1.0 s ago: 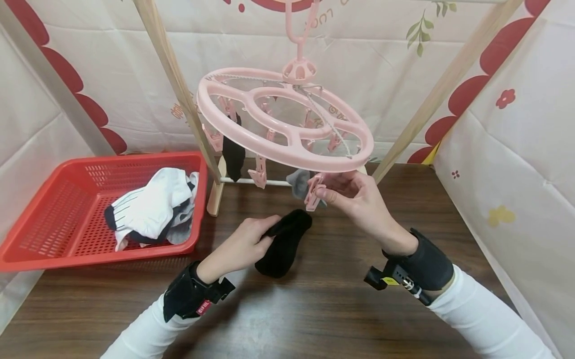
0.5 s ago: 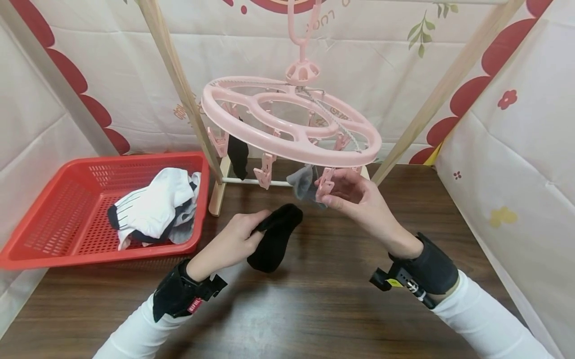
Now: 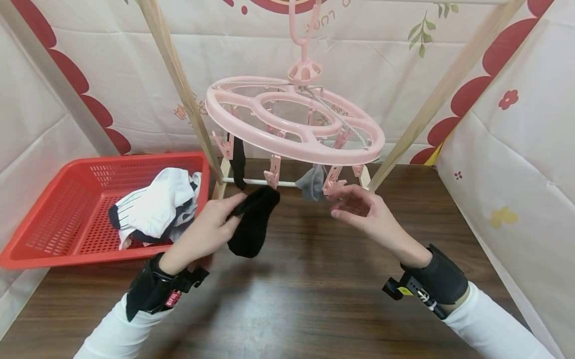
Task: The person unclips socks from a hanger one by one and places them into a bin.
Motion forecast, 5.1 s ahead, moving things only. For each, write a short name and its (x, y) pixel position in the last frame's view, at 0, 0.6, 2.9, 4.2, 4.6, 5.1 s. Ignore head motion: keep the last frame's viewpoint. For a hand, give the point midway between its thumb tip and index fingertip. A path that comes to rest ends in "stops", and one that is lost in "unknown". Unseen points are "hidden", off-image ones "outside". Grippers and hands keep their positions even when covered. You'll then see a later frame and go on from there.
black sock: (253, 220) (200, 197) (185, 219) stops
gray sock: (311, 183) (311, 183) (311, 183) (299, 200) (302, 201) (289, 210)
left hand: (255, 210) (203, 179) (230, 200) (302, 196) (303, 207) (291, 211)
right hand: (343, 205) (359, 196) (341, 156) (322, 157) (319, 161) (334, 155)

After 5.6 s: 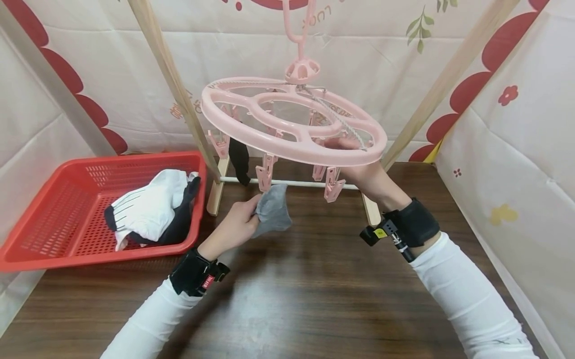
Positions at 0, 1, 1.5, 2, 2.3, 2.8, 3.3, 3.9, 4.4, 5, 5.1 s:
gray sock: (272, 210) (256, 211) (229, 204) (181, 184) (145, 172) (127, 233) stops
black sock: (239, 161) (239, 161) (239, 161) (239, 161) (239, 161) (239, 161) (239, 161) (239, 161) (239, 161) (238, 213) (241, 213)
left hand: (274, 209) (252, 211) (223, 196) (172, 175) (137, 162) (134, 179) (165, 194) (207, 215) (237, 230) (244, 237) (242, 233)
right hand: (333, 154) (333, 201) (331, 211) (332, 210) (332, 210) (332, 208) (319, 205) (276, 188) (246, 176) (248, 167) (248, 162)

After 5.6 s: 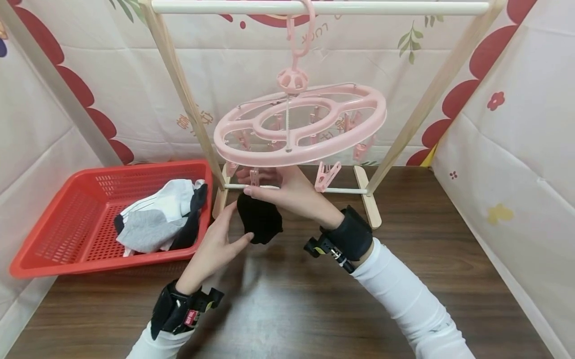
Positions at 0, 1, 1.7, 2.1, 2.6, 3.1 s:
black sock: (260, 217) (273, 239) (263, 238) (257, 230) (249, 224) hidden
left hand: (255, 216) (273, 228) (261, 224) (253, 218) (242, 211) unknown
right hand: (254, 174) (285, 187) (299, 187) (304, 205) (311, 232) unknown

